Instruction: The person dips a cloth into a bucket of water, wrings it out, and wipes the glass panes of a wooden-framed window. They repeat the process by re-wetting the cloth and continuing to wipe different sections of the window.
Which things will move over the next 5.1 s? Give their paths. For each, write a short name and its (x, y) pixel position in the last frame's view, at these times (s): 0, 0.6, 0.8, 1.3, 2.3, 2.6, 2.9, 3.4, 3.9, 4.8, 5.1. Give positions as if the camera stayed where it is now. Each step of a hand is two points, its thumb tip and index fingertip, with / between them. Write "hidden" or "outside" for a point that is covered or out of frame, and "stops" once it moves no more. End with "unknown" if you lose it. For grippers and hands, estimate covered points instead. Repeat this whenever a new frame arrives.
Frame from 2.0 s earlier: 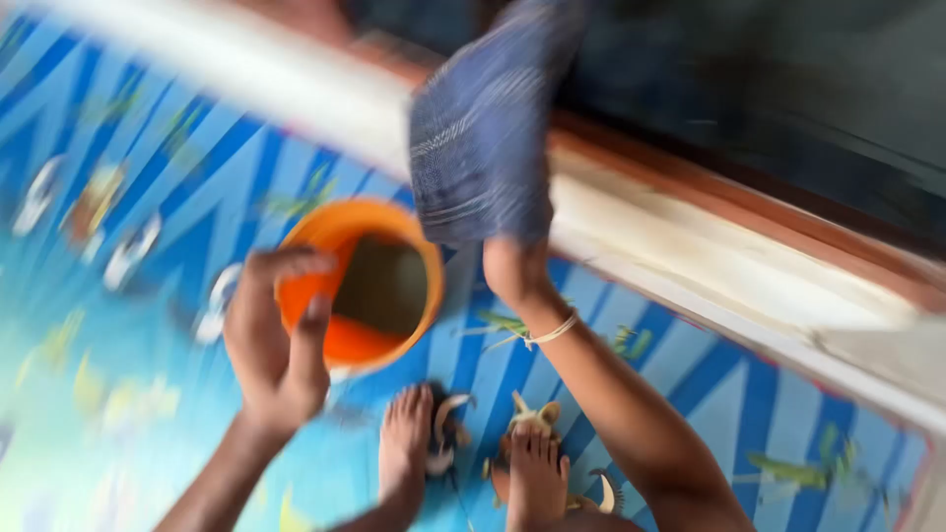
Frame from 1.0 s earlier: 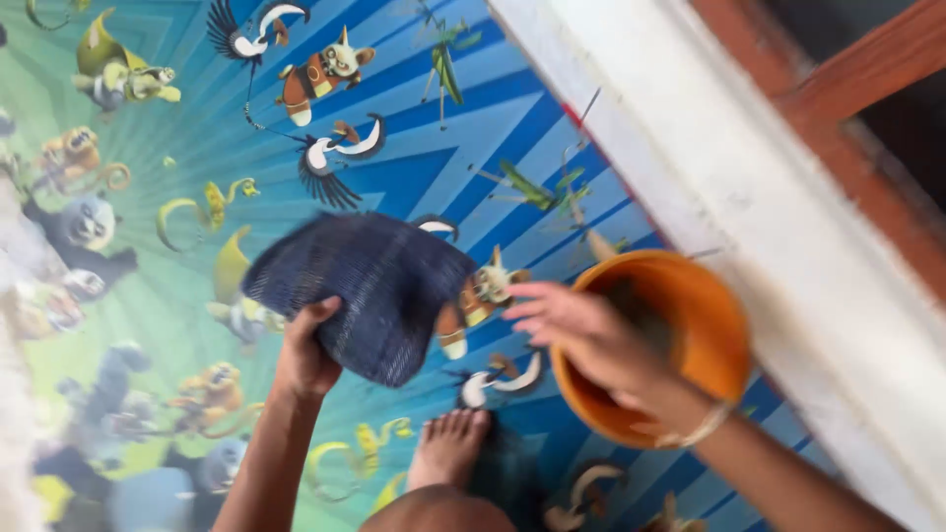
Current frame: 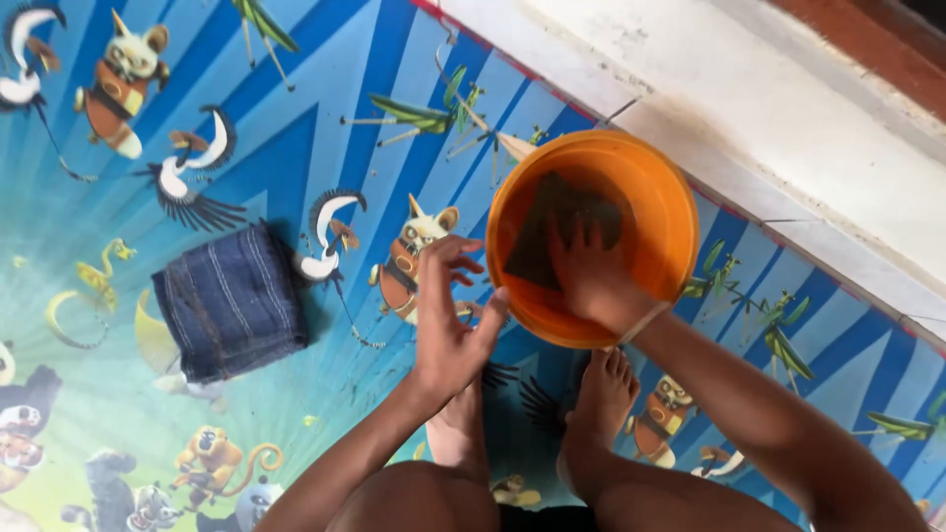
green cleaning cloth: (559, 225) (574, 242) (570, 225) (583, 242) (566, 239) (566, 248) (563, 256) (564, 224) (563, 234) (551, 253) (547, 259)
left hand: (507, 287)/(475, 240) (560, 309)/(558, 257) (542, 274)/(549, 270) (537, 236)/(547, 229) (575, 229)/(577, 231) (576, 222)/(579, 229) (570, 237)/(593, 224) (569, 230)/(596, 213) (557, 221)/(596, 211) (524, 222)/(536, 250) (525, 210)/(525, 231)
right hand: (564, 296)/(553, 228) (592, 270)/(588, 241) (597, 274)/(586, 242) (618, 240)/(602, 235) (565, 302)/(577, 233) (584, 274)/(584, 253) (564, 288)/(572, 285) (551, 275)/(551, 266) (574, 277)/(550, 247) (500, 312)/(528, 317) (537, 289)/(549, 301)

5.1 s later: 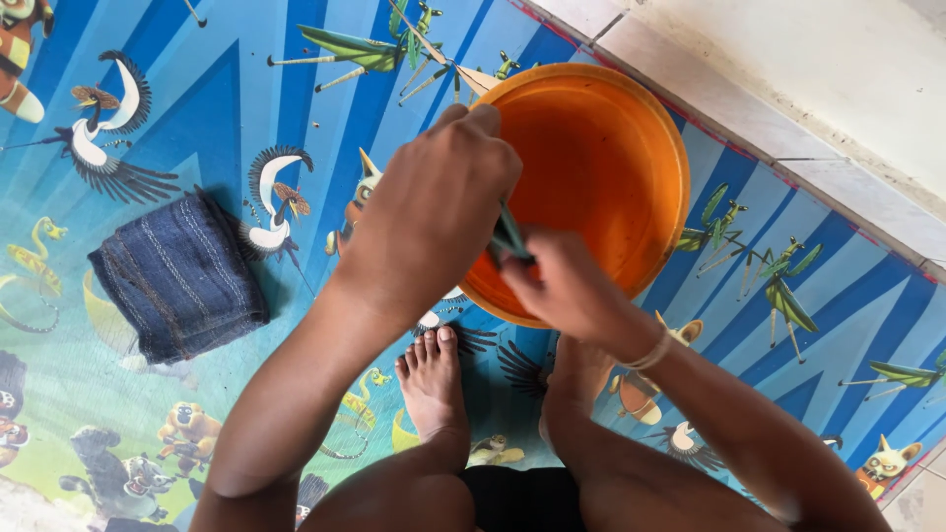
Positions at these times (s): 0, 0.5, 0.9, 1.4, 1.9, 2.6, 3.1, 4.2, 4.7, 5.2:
green cleaning cloth: (507, 236) (553, 235) (572, 235) (568, 214) (582, 221) (557, 221) (561, 203) (587, 235) (583, 213) (559, 220)
left hand: (473, 180)/(468, 213) (535, 298)/(563, 189) (529, 234)/(539, 224) (541, 247)/(537, 202) (535, 211)/(549, 197) (518, 200)/(536, 214) (514, 185)/(528, 206) (533, 176)/(535, 190) (554, 181)/(545, 182) (526, 197)/(531, 216)
right hand: (503, 265)/(517, 279) (596, 234)/(629, 246) (571, 259)/(595, 239) (589, 235)/(564, 155) (546, 258)/(569, 243) (539, 241)/(567, 229) (549, 186)/(577, 217) (571, 204)/(601, 225) (543, 258)/(578, 256) (548, 223)/(571, 222)

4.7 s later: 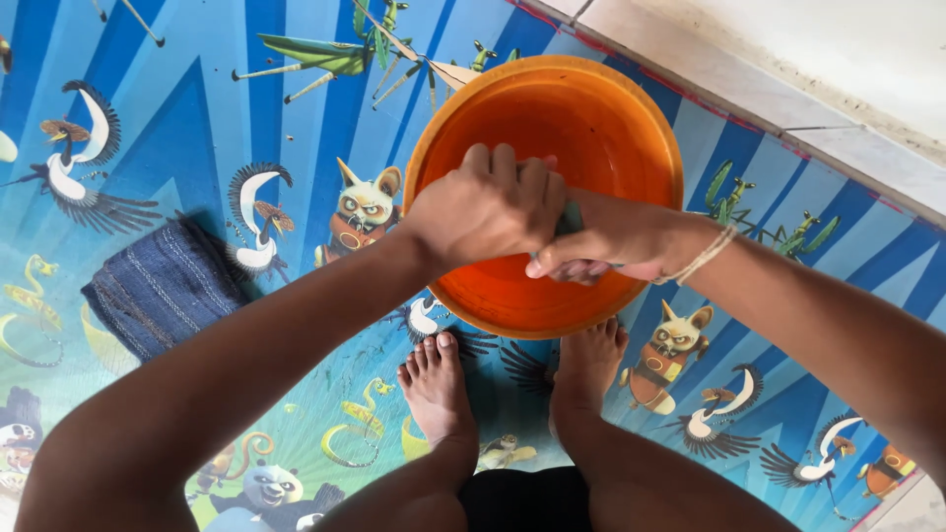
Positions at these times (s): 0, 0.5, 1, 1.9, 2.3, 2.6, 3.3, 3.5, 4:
green cleaning cloth: (571, 223) (550, 225) (524, 213) (520, 255) (527, 238) (540, 238) (536, 196) (572, 202) (569, 206)
left hand: (537, 190)/(528, 191) (512, 203)/(519, 223) (553, 244)/(543, 263) (555, 276)/(519, 266) (544, 284)/(526, 267) (544, 303)/(539, 276) (450, 228)/(465, 108) (526, 275)/(502, 121) (483, 209)/(503, 244)
right hand: (531, 274)/(569, 269) (539, 228)/(564, 225) (524, 184)/(546, 180) (499, 197)/(537, 190) (503, 203)/(539, 188) (505, 213)/(540, 192) (589, 187)/(559, 170) (612, 198)/(617, 217) (645, 181)/(629, 162)

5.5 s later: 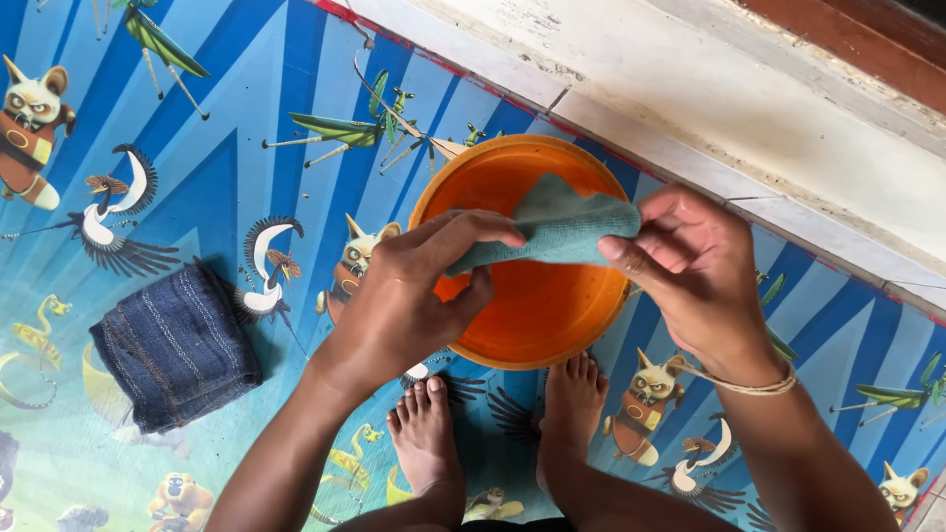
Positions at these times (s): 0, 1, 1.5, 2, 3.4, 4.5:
green cleaning cloth: (559, 231) (510, 261) hidden hidden hidden hidden
left hand: (477, 271)/(519, 242) (436, 191)/(454, 121) unknown
right hand: (605, 250)/(628, 229) (538, 242)/(507, 224) unknown

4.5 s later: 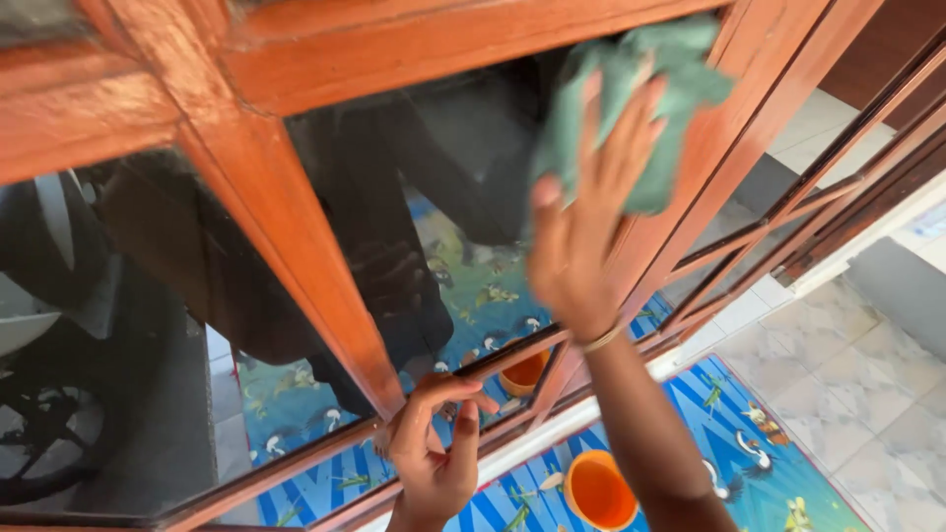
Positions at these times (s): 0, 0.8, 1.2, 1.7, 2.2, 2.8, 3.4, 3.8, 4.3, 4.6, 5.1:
green cleaning cloth: (628, 115) (485, 310) (438, 216) (577, 244) (444, 366) (460, 348) (601, 178) (501, 262) (613, 165) (622, 122) (492, 128)
left hand: (466, 399)/(479, 384) (421, 462)/(423, 417) (465, 469)/(459, 429) (502, 440)/(493, 407) (445, 473)/(448, 433) (401, 489)/(419, 444) (435, 515)/(450, 476) (442, 478)/(455, 449) (449, 492)/(464, 458) (446, 477)/(458, 446) (459, 485)/(473, 450)
right hand: (554, 184)/(602, 80) (460, 354)/(433, 326) (387, 316)/(350, 247) (525, 290)/(541, 239) (412, 429)/(400, 375) (427, 395)/(427, 356) (541, 224)/(595, 151) (517, 260)/(471, 236) (540, 213)/(603, 138) (526, 196)/(559, 150) (419, 228)/(424, 123)

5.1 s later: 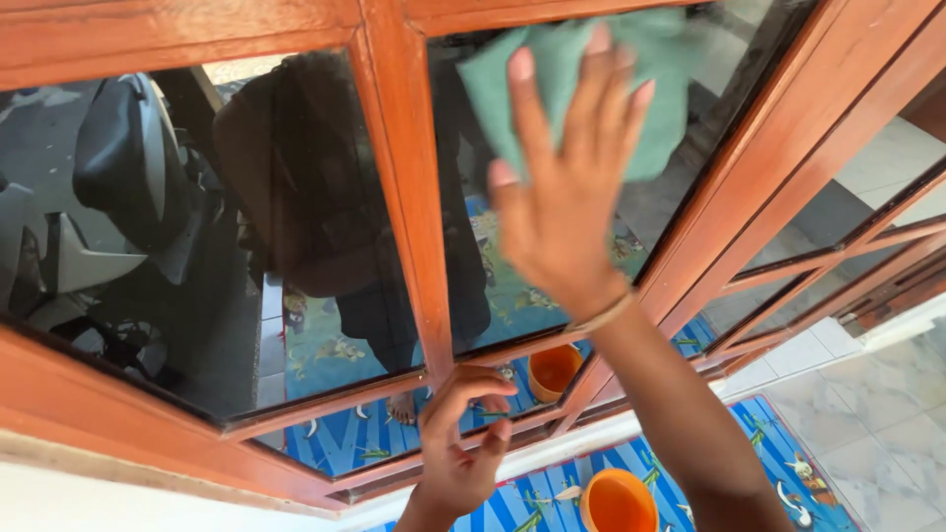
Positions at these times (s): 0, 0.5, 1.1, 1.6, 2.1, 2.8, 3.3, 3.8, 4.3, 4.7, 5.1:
green cleaning cloth: (579, 92) (520, 150) (663, 153) (561, 317) (635, 224) (657, 155) (514, 285) (588, 215) (533, 299) (638, 206) (640, 197)
left hand: (502, 414)/(516, 393) (523, 418)/(534, 398) (515, 418)/(522, 402) (526, 450)/(529, 415) (528, 434)/(530, 394) (548, 461)/(537, 414) (479, 469)/(479, 429) (456, 472)/(469, 433) (513, 408)/(522, 390) (502, 417)/(510, 402) (488, 415)/(496, 394)
right hand: (499, 178)/(518, 82) (469, 225)/(467, 160) (558, 226)/(593, 160) (534, 364)/(522, 339) (589, 287)/(577, 240) (555, 211)/(599, 129) (475, 323)/(459, 284) (557, 256)/(549, 206) (501, 328)/(488, 293) (579, 239)/(631, 180) (581, 215)/(649, 165)

